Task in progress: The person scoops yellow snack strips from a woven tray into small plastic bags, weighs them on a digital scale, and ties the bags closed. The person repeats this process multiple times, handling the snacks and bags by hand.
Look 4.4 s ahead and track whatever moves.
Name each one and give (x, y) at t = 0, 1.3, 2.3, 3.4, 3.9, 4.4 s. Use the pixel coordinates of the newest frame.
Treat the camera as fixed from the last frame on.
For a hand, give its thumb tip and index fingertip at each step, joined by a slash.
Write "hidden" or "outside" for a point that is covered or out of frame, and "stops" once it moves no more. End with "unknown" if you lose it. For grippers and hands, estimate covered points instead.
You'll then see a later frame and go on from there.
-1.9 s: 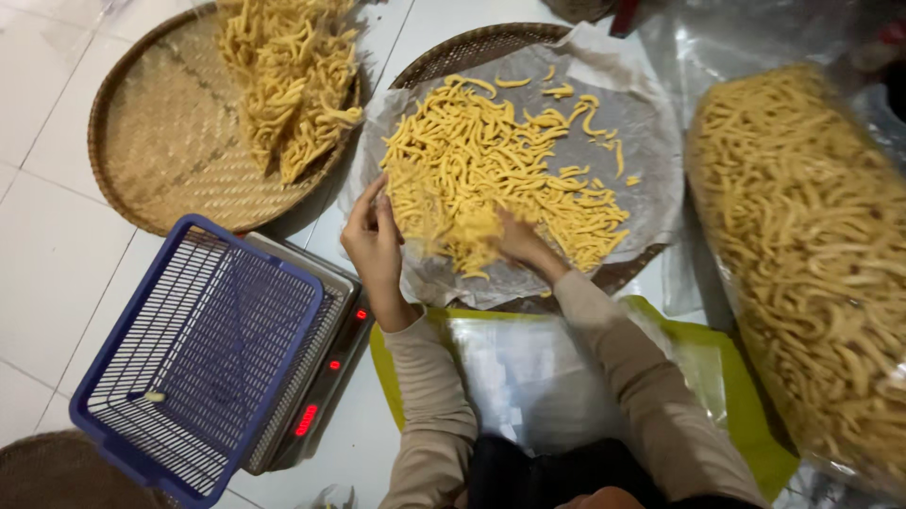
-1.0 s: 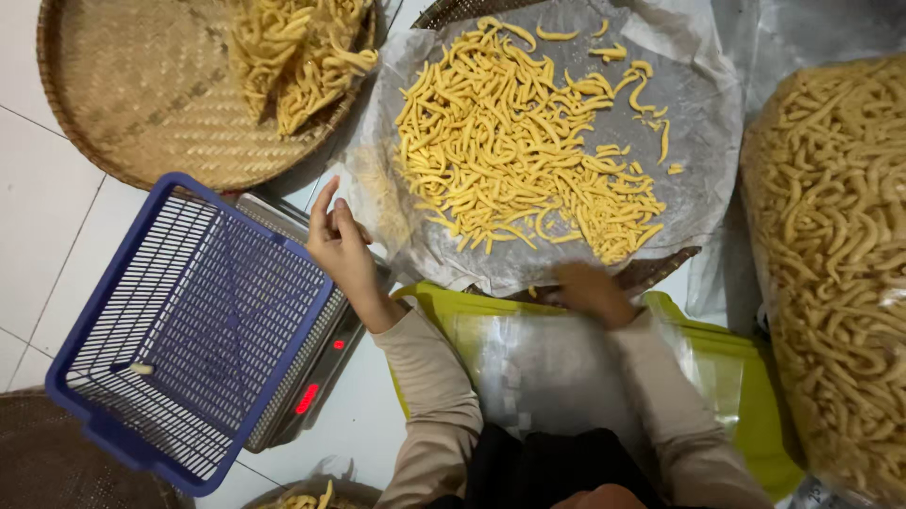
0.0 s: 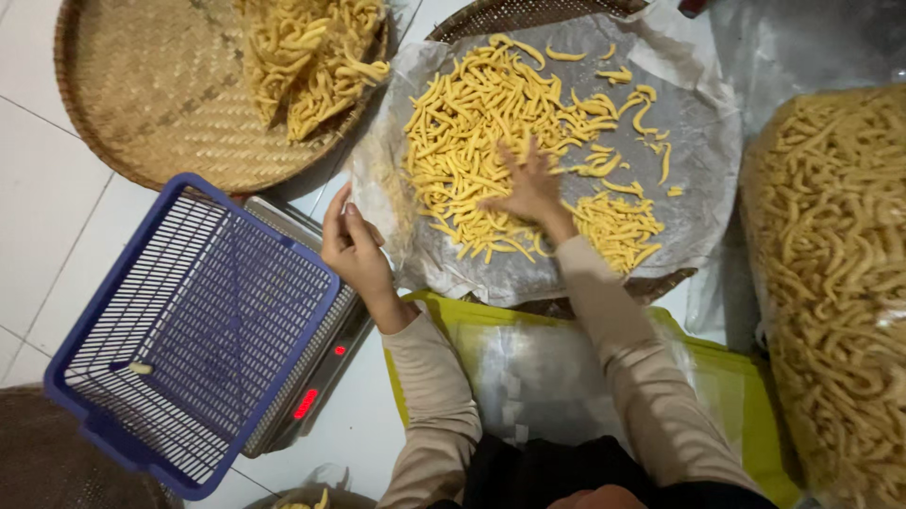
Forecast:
small clear plastic bag: (385, 191) (515, 181) (450, 194) (481, 184) (468, 202) (521, 199)
bunch of yellow snack strips: (510, 156) (589, 176) (536, 129) (540, 173) (560, 155) (564, 171)
left hand: (350, 206)/(346, 185) (541, 188)/(545, 165) (426, 208)/(416, 172) (463, 181)/(451, 192) (523, 178)/(508, 180) (496, 170)/(480, 185)
right hand: (483, 210)/(501, 147) (569, 188)/(590, 167) (537, 143)/(551, 110) (538, 187)/(535, 152) (538, 184)/(548, 130) (587, 177)/(598, 147)

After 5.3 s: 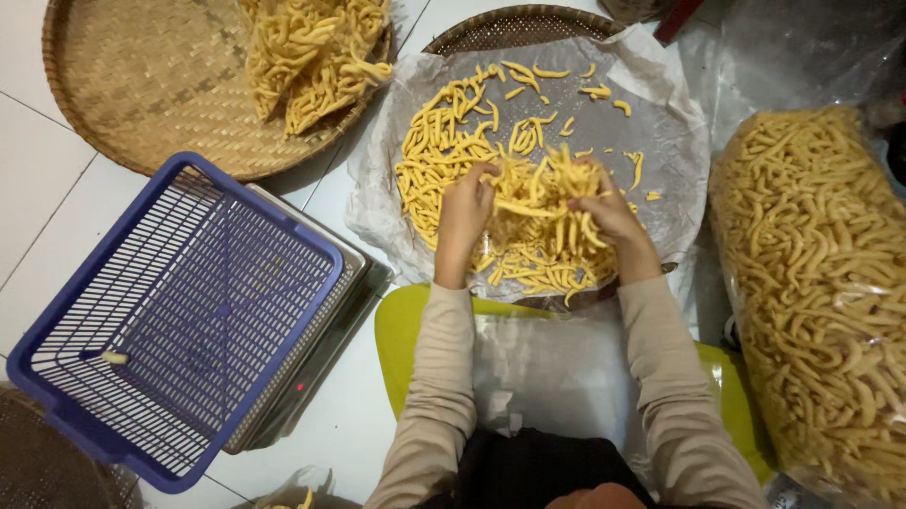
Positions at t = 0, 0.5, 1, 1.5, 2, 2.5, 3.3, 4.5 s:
small clear plastic bag: (521, 205) (547, 189) (540, 199) (537, 187) (480, 183) (477, 202) (536, 200) (534, 190)
bunch of yellow snack strips: (566, 191) (559, 157) (547, 180) (496, 186) (508, 200) (514, 210) (538, 184) (554, 214)
left hand: (488, 184)/(494, 171) (537, 197)/(521, 151) (525, 186)/(511, 138) (507, 176)/(497, 142) (437, 181)/(437, 175) (440, 175)/(446, 173) (520, 209)/(516, 165) (515, 200)/(510, 189)
right hand: (569, 205)/(573, 160) (558, 176)/(574, 129) (568, 185)/(565, 171) (596, 185)/(588, 169) (481, 232)/(495, 195) (508, 263)/(495, 228) (534, 201)/(532, 162) (558, 233)/(557, 214)

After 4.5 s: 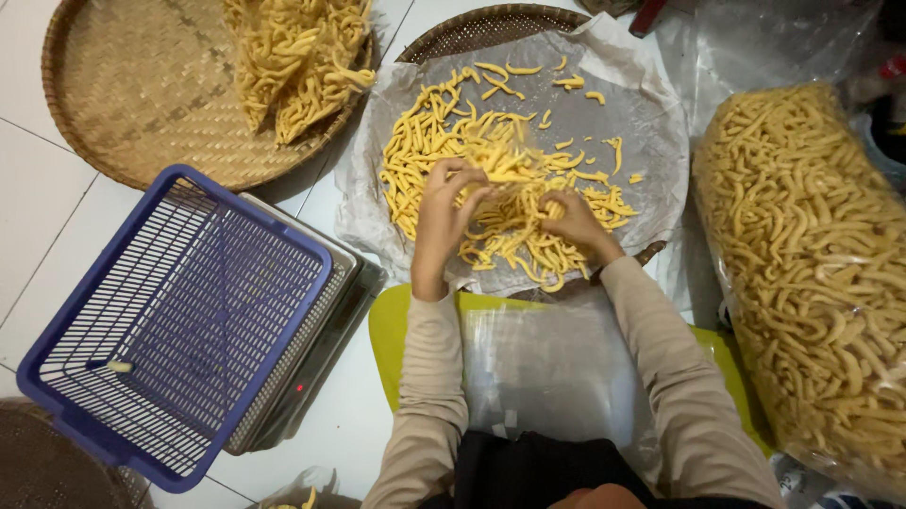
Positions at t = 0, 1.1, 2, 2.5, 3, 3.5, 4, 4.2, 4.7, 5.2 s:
small clear plastic bag: (503, 181) (499, 173) (530, 188) (537, 198) (548, 207) (491, 245) (195, 311) (267, 333) stops
bunch of yellow snack strips: (538, 209) (524, 209) (554, 163) (499, 195) stops
left hand: (486, 192)/(479, 181) (486, 174)/(482, 165) (527, 206)/(528, 191) (531, 208)/(529, 196) (524, 215)/(520, 202) (447, 234)/(446, 222) (180, 341)/(177, 339) (266, 344)/(258, 344) (511, 294)/(515, 288) (449, 264)/(442, 256)
right hand: (541, 227)/(539, 208) (503, 237)/(508, 200) (555, 156)/(558, 145) (561, 184)/(553, 168) (619, 259)/(616, 249) (602, 257)/(603, 251) (588, 261)/(589, 259) (589, 264)/(589, 262) stops

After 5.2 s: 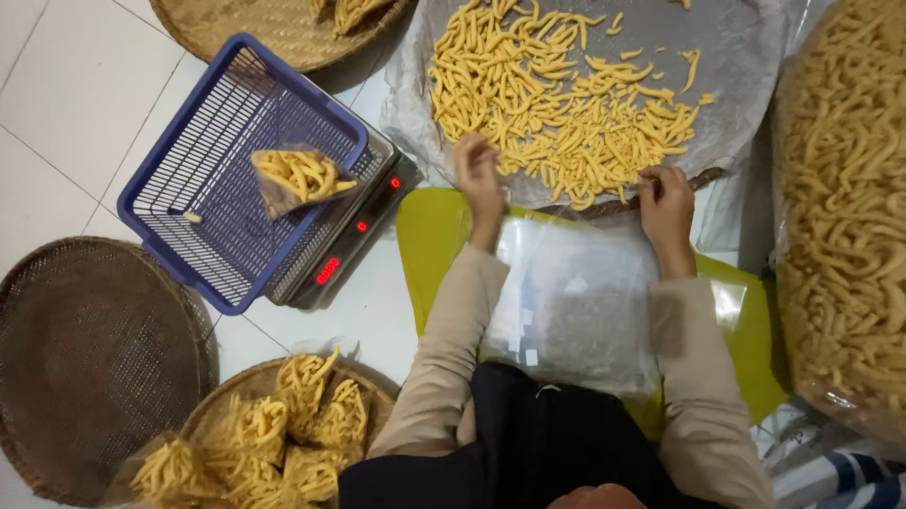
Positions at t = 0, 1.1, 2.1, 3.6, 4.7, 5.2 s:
small clear plastic bag: (297, 180) (290, 165) (297, 171) (189, 2) outside outside
left hand: (491, 153)/(485, 142) (316, 192)/(311, 185) (463, 220)/(457, 199) outside (468, 85)/(461, 54) (478, 206)/(481, 195)
right hand: (642, 183)/(642, 176) (320, 185)/(305, 179) (623, 161)/(634, 140) (599, 165)/(602, 154) (599, 153)/(603, 141) (603, 146)/(604, 137)

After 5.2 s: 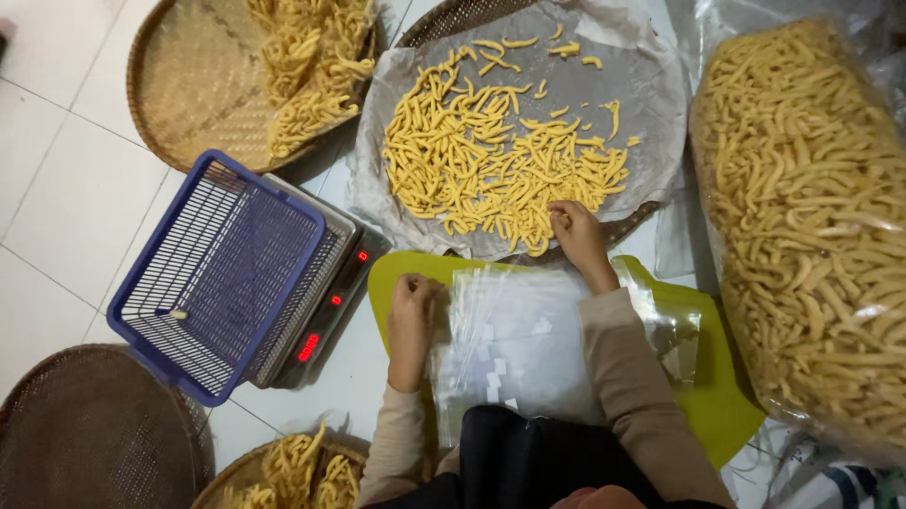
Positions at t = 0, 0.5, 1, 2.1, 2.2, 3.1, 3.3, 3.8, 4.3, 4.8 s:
small clear plastic bag: hidden (450, 290) (553, 235) (562, 210) stops
left hand: (437, 298)/(437, 287) (362, 293)/(361, 289) (573, 238)/(571, 190) (535, 212)/(537, 208) (543, 218)/(546, 210) (551, 221)/(556, 211) stops
right hand: (551, 215)/(552, 207) (527, 273)/(512, 250) (572, 200)/(563, 199) (565, 212)/(588, 198) (566, 207)/(580, 204) (559, 213)/(564, 224) (558, 212)/(564, 225) (557, 214)/(564, 224) (556, 214)/(562, 221) (554, 220)/(556, 220)

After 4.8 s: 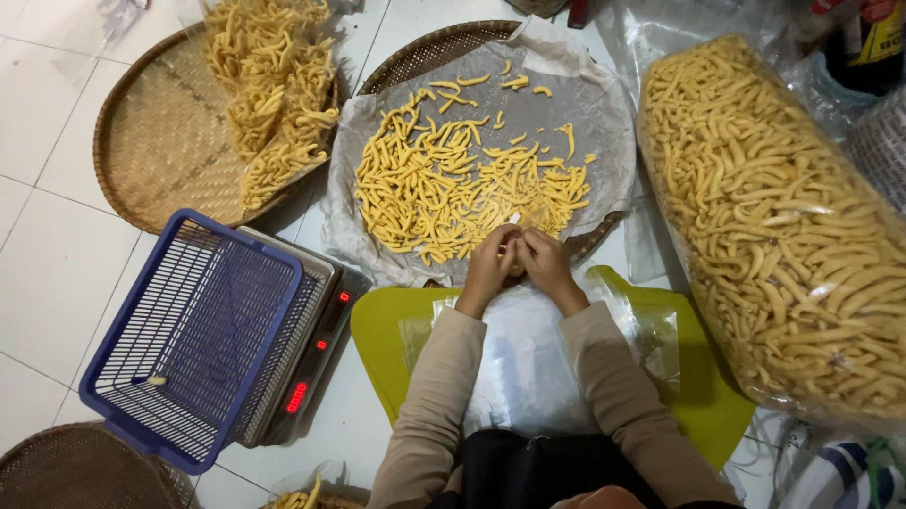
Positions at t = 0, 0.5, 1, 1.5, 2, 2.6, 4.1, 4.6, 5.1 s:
small clear plastic bag: (524, 226) (495, 216) (492, 219) (430, 180) (321, 139) (308, 155) (446, 182) (425, 187) (436, 180)
bunch of yellow snack strips: (462, 184) (462, 184) (462, 184) (462, 184) (463, 196) (441, 196) (467, 165) (495, 215) (502, 198)
left hand: (514, 241)/(516, 227) (495, 231)/(500, 214) (529, 264)/(531, 241) (428, 184)/(435, 157) (284, 185)/(277, 163) (282, 190)/(279, 170) (428, 165)/(429, 148) (415, 163)/(414, 141) (430, 176)/(406, 137)
right hand: (518, 239)/(521, 239) (523, 241)/(528, 237) (493, 265)/(491, 236) (517, 215)/(514, 194) (508, 92)/(523, 64) (387, 168)/(385, 132) (479, 174)/(477, 131) (462, 267)/(458, 225) (502, 218)/(499, 186)

